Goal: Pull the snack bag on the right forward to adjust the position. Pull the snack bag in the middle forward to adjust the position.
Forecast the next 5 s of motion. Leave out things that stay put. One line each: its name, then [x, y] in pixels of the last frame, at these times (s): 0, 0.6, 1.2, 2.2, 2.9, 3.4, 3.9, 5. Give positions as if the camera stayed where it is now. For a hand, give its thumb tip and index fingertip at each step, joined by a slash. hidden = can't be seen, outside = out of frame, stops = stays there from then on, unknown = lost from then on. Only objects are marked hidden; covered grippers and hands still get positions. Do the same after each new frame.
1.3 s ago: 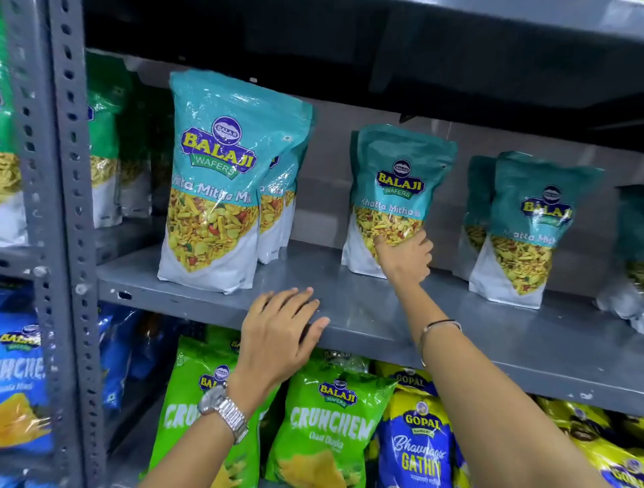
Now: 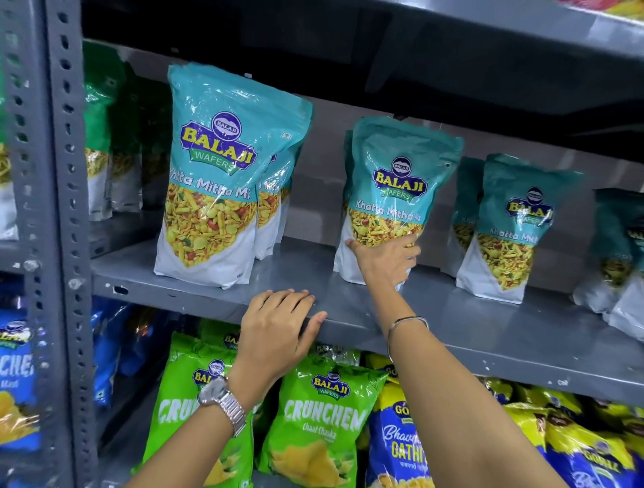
teal Balaji Khatta Mitha snack bag: [394, 201] [402, 208] [408, 208] [401, 212] stops
teal Balaji Khatta Mitha snack bag: [513, 229] [513, 229] [513, 229] [513, 229] [520, 228] [518, 229] [544, 236] [617, 256]
left hand: [321, 306]/[306, 296] [319, 309]/[306, 301] [319, 309]/[307, 302] [508, 346]/[496, 317] [502, 347]/[468, 328] [500, 348]/[469, 328] [498, 350]/[467, 332] [501, 353]/[465, 335]
right hand: [346, 237]/[415, 237] [346, 252]/[429, 252] [347, 256]/[436, 260] [561, 283]/[607, 286] [484, 243]/[535, 255] [479, 252]/[535, 254] [496, 265]/[563, 266] [552, 302]/outside

